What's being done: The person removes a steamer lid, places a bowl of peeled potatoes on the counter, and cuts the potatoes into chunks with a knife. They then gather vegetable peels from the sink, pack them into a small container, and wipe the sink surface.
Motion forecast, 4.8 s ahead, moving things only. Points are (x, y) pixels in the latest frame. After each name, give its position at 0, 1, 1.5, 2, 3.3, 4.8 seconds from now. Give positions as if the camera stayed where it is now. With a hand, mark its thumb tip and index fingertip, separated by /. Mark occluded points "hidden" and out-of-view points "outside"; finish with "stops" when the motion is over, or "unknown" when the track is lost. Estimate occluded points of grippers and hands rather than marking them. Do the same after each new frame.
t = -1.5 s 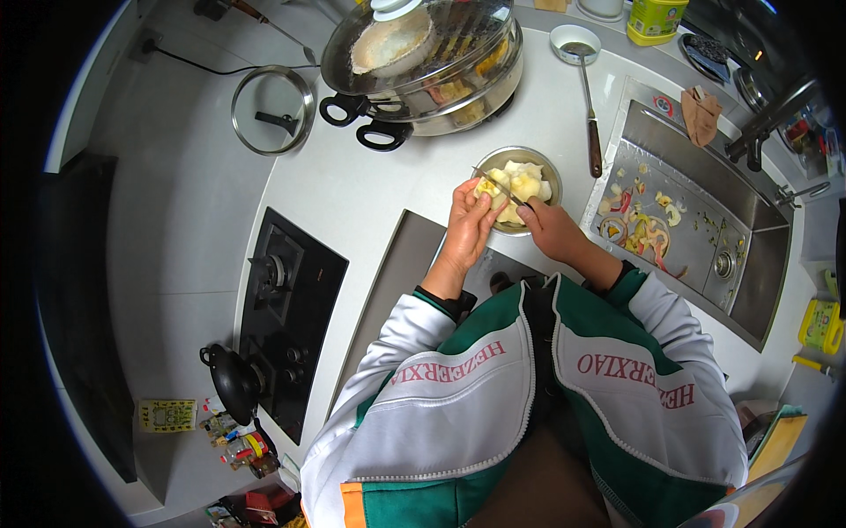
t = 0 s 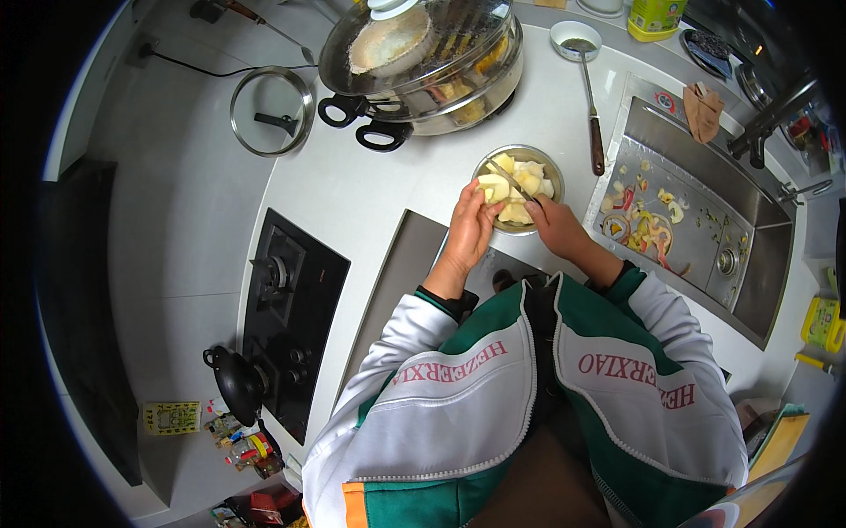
black-handled paring knife: (521, 191) (515, 205) (518, 206) (516, 203) (512, 204) (570, 179)
peeled fruit piece with core: (493, 189) (500, 191) (505, 194) (507, 196) (502, 205) (532, 203)
left hand: (478, 190)/(485, 179) (498, 197)/(497, 183) (507, 203)/(499, 177) (506, 205)/(505, 182) (497, 205)/(505, 190) (534, 217)/(539, 194)
right hand: (528, 205)/(534, 211) (517, 216)/(532, 214) (518, 215)/(533, 211) (520, 213)/(529, 211) (520, 215)/(530, 216) (566, 204)/(571, 183)

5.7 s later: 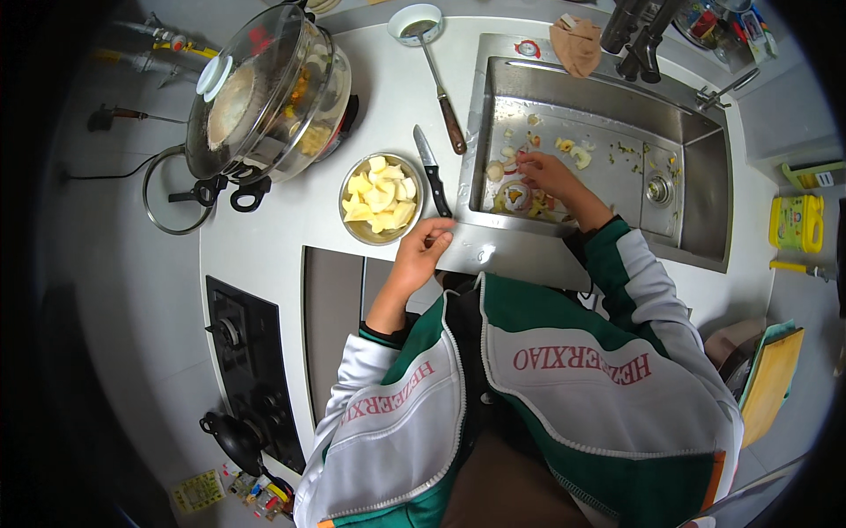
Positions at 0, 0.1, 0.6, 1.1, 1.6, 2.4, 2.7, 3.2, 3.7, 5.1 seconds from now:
black-handled paring knife: (431, 170) (431, 170) (431, 170) (431, 170) (431, 170) (431, 170) (433, 168) (436, 184) (556, 113) (612, 103)
steel bowl of pale chunks: (381, 198) (381, 198) (381, 198) (381, 198) (380, 200) (278, 219) stops
dark gooseneck faucet: (640, 29) (640, 29) (640, 29) (640, 29) (640, 29) (640, 29) (640, 29) (640, 29) outside outside
left hand: (450, 236)/(451, 229) (448, 231)/(446, 243) (464, 239)/(464, 230) (456, 221)/(451, 212) (402, 260)/(408, 253) (364, 308)/(370, 302) (378, 293)/(384, 289) (446, 192)/(463, 191) (548, 119)/(559, 126) (565, 99)/(572, 102)
right hand: (521, 167)/(519, 166) (529, 166)/(529, 172) (556, 176)/(556, 182) (573, 203)/(573, 211) (428, 199)/(435, 191) (366, 210)/(361, 194) (452, 199)/(455, 171) (462, 230)/(460, 197) (618, 68)/(622, 46) (606, 93)/(609, 88)

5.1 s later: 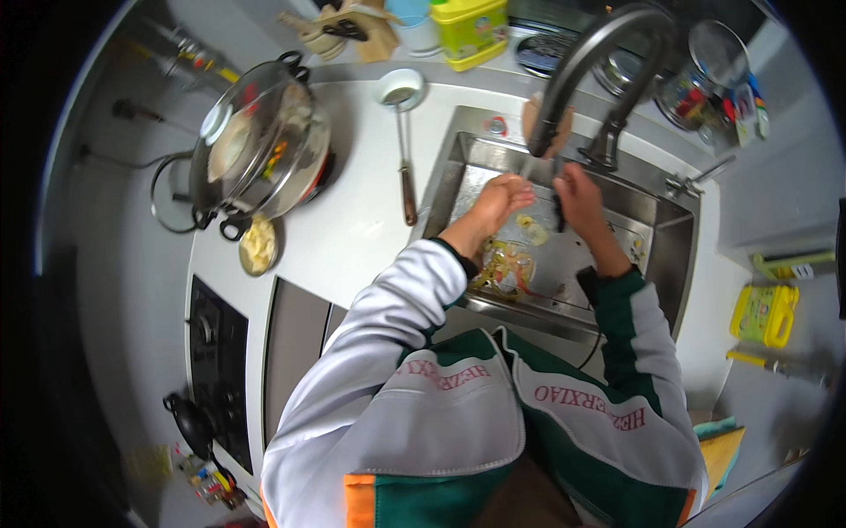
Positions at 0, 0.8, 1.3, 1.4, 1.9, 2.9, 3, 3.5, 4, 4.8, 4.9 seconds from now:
black-handled paring knife: (558, 193) (586, 172) (578, 168) (576, 169) (454, 174) outside outside outside outside hidden hidden
wooden-handled metal ladle: (403, 154) (403, 154) (403, 154) (403, 154) (403, 154) (403, 154) (403, 154) (403, 154) (406, 157) (367, 163) (367, 163)
dark gooseneck faucet: (601, 73) (610, 80) (613, 85) (613, 81) (574, 115) stops
left hand: (519, 182)/(526, 185) (411, 237)/(382, 215) (464, 277)/(470, 262) (462, 270)/(461, 267) (446, 230)/(453, 228) (413, 257)/(409, 218) unknown
right hand: (557, 181)/(562, 175) (587, 146)/(590, 150) (581, 137)/(587, 142) (578, 139)/(586, 146) (441, 165)/(449, 168) (334, 9)/(339, 10) (329, 2)/(334, 6) (303, 2)/outside (414, 195)/(432, 174) (423, 205)/(428, 193) (447, 209)/(452, 201)

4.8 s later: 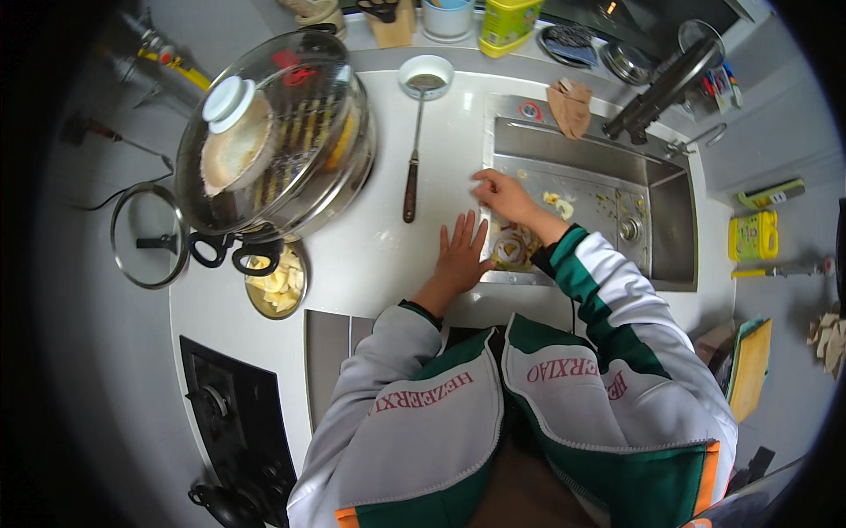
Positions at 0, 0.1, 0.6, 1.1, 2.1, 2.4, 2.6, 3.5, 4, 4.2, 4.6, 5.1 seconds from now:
bunch of long red and yellow peels: (525, 243) (525, 243) (525, 243) (525, 243) (521, 259) (525, 253) (535, 257) (514, 261) (568, 208) (564, 227) (565, 232) (484, 367)
left hand: (491, 264)/(483, 223) (497, 263)/(491, 224) (494, 254)/(490, 236) (493, 258)/(490, 230) (505, 252)/(499, 231) (504, 251)/(500, 233) (503, 251)/(501, 233) (506, 247)/(501, 229) (527, 245)/(517, 224) (541, 258)/(528, 241) (522, 253)/(524, 246) (434, 350)/(465, 324)
right hand: (476, 193)/(475, 182) (500, 195)/(499, 186) (600, 216)/(601, 214) (594, 207)/(605, 190) (484, 238)/(477, 217) (544, 258)/(527, 226) (572, 269)/(547, 230) (513, 259)/(504, 256) (563, 205)/(560, 198) (561, 213)/(558, 208) (553, 221)/(554, 205) (469, 351)/(456, 326)

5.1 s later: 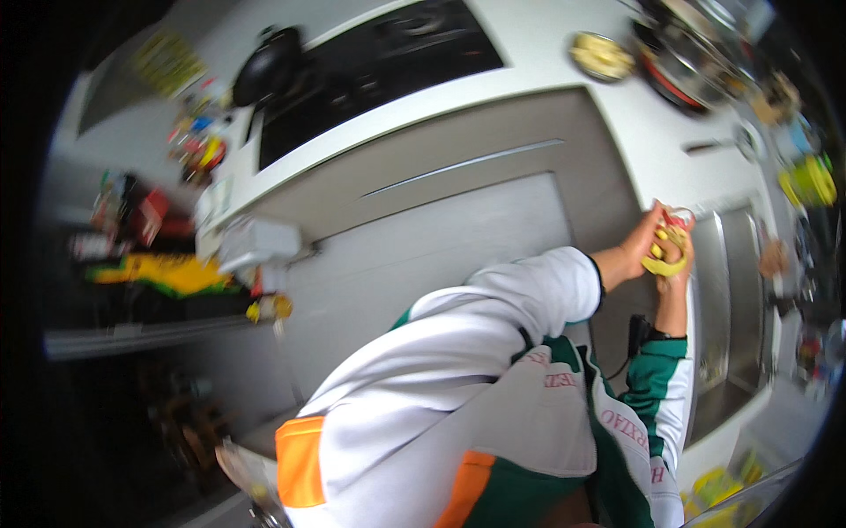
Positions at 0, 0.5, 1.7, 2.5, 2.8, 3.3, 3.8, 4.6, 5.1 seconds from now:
bunch of long red and yellow peels: (668, 246) (444, 227) (231, 258) (243, 253) (237, 250) (237, 250) hidden hidden hidden
left hand: (654, 200)/(680, 220) (422, 168)/(469, 161) (240, 259)/(250, 249) (255, 250)/(266, 252) (246, 247)/(254, 249) (324, 208)/(324, 220) (549, 251)/(545, 259) (692, 225)/(688, 232) (686, 215)/(685, 225)
right hand: (657, 234)/(667, 217) (451, 202)/(456, 169) (230, 257)/(232, 261) (247, 256)/(254, 255) (254, 251)/(255, 251) (372, 234)/(372, 235) (587, 343)/(587, 338) (707, 332)/(714, 327) (653, 255)/(654, 237)

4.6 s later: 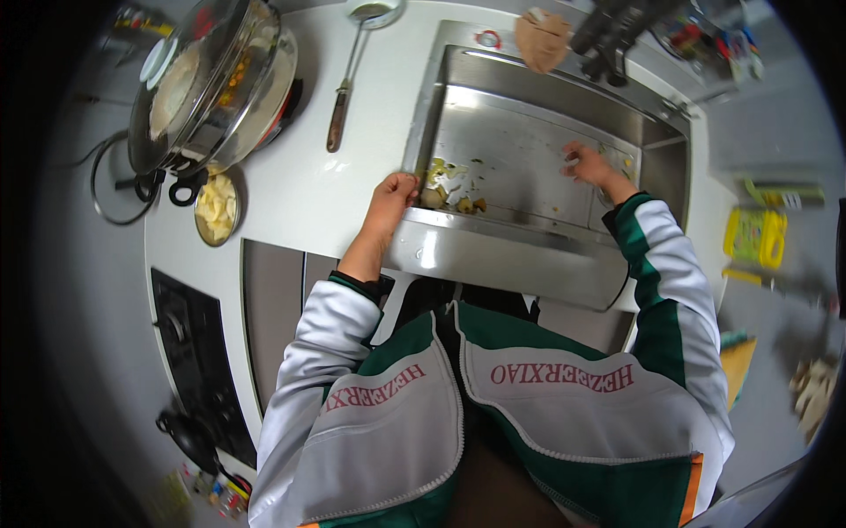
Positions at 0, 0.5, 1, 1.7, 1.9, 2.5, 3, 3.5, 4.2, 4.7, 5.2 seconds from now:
handful of cores and scraps: (449, 191) (432, 184) (444, 185) (422, 187) (426, 179) (420, 158) (423, 144) (415, 135) (407, 136) (399, 154) (356, 188)
left hand: (412, 177)/(420, 182) (397, 184)/(410, 187) (397, 183)/(409, 186) (396, 182)/(411, 186) (394, 180)/(411, 183) (412, 157)/(450, 152) (418, 167)/(445, 162) (395, 177)/(416, 166) (379, 181)/(397, 167) (378, 182)/(394, 168) (376, 171)/(396, 156)
right hand: (562, 173)/(565, 152) (445, 193)/(427, 182) (493, 199)/(463, 172) (439, 215)/(418, 208) (451, 213)/(426, 204) (448, 201)/(424, 168) (442, 172)/(436, 157) (463, 186)/(442, 176) (430, 214)/(419, 210) (429, 214)/(429, 218) (437, 206)/(436, 204)

